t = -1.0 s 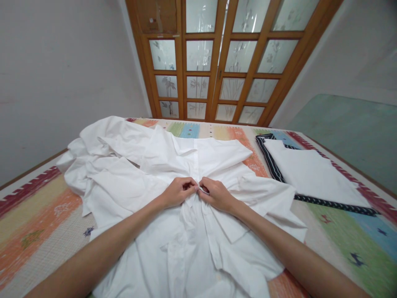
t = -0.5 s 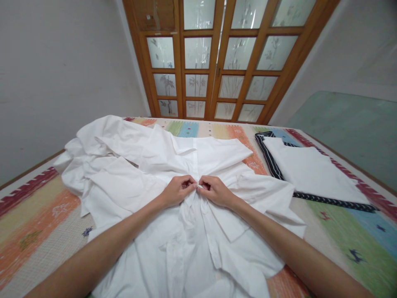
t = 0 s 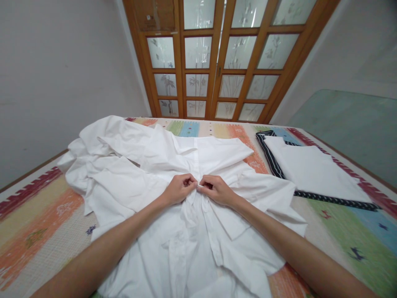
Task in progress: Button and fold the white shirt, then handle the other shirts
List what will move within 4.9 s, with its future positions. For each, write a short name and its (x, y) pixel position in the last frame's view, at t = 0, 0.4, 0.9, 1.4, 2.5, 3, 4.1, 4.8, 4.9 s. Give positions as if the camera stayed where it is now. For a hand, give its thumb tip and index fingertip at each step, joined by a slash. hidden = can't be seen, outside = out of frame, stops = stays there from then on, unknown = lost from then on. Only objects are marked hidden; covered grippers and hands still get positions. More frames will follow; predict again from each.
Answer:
white button-up shirt: (198, 217) (197, 216) (197, 215) (198, 221) (200, 222) (199, 224) stops
left hand: (197, 184)/(197, 187) (199, 182)/(196, 185) (197, 181)/(195, 185) (182, 197)/(178, 201) (197, 184)/(197, 187) (200, 180)/(196, 183) (201, 181)/(199, 184) (191, 177)/(189, 181) (188, 176)/(184, 180)
right hand: (198, 188)/(203, 191) (197, 187)/(202, 189) (200, 189)/(203, 190) (216, 188)/(219, 190) (202, 185)/(202, 184) (201, 180)/(201, 182) (199, 185)/(202, 185) (201, 184)/(202, 186) (203, 180)/(204, 183)

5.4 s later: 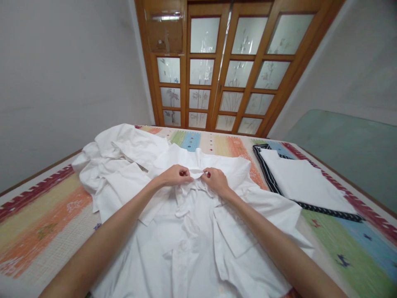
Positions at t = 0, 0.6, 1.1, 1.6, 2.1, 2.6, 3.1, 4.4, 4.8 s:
left hand: (192, 181)/(188, 183) (204, 179)/(200, 179) (201, 179)/(201, 177) (202, 176)/(201, 177) (201, 174)/(201, 176) (201, 175)/(201, 176) (203, 175)/(202, 177) (205, 173)/(201, 176) (203, 172)/(199, 175)

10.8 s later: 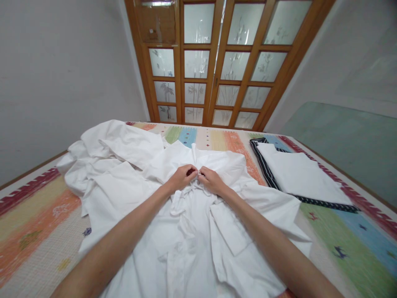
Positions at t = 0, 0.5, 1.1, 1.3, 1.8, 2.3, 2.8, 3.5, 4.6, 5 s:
left hand: (198, 173)/(197, 174) (198, 175)/(199, 175) (198, 176)/(198, 176) (197, 176)/(198, 177) (197, 175)/(198, 176) (197, 175)/(198, 176) (197, 175)/(198, 177) (196, 175)/(197, 175) (190, 167)/(189, 169) (174, 164)/(174, 164)
right hand: (198, 176)/(200, 179) (198, 174)/(201, 179) (198, 175)/(201, 180) (199, 176)/(201, 180) (198, 178)/(199, 179) (198, 178)/(200, 179) (199, 178)/(200, 179) (198, 178)/(199, 177) (205, 168)/(205, 171) (230, 160)/(229, 157)

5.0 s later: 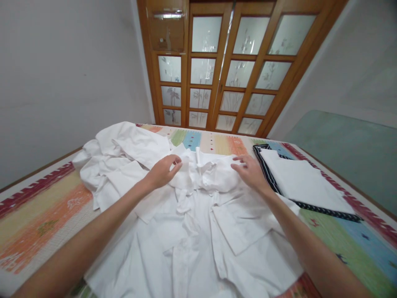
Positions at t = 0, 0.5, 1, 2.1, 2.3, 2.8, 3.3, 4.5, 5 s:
white button-up shirt: (197, 223) (195, 223) (190, 231) (114, 138) (113, 151) stops
white collared shirt: (303, 182) (303, 182) (303, 182) (303, 182) (303, 182) (303, 182) (303, 179) (247, 176) (225, 207)
left hand: (181, 165)/(181, 165) (161, 234)/(167, 186) (186, 207)/(192, 186) (119, 132)/(110, 116) (133, 152)/(127, 138) (129, 152)/(119, 136) (183, 181)/(186, 173) (200, 188)/(194, 167) (198, 194)/(190, 173)
right hand: (233, 164)/(233, 161) (226, 202)/(225, 183) (181, 206)/(175, 204) (255, 181)/(248, 181) (256, 183)/(249, 183) (275, 187)/(278, 181) (275, 181)/(281, 183) (277, 151)/(269, 152) (262, 183)/(257, 178)

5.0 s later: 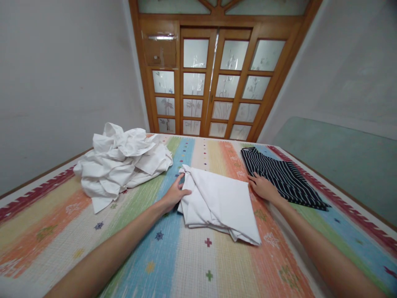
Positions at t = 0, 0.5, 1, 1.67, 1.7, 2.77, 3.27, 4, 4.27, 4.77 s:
white collared shirt: (218, 203) (222, 209) (220, 217) (208, 153) (210, 145) (200, 188) (202, 183) (201, 187) (203, 189) (196, 182)
left hand: (194, 192)/(186, 174) (193, 198)/(195, 176) (197, 190)/(191, 189) (187, 125)/(190, 123) (187, 117)/(190, 115) (185, 199)/(187, 189) unknown
right hand: (251, 181)/(247, 177) (233, 185)/(229, 183) (200, 185)/(198, 181) (240, 114)/(234, 108) (247, 104)/(241, 98) (218, 199)/(212, 193) (242, 161)/(242, 161) (231, 176)/(233, 178) (227, 205)/(230, 206) (226, 148)/(225, 147)

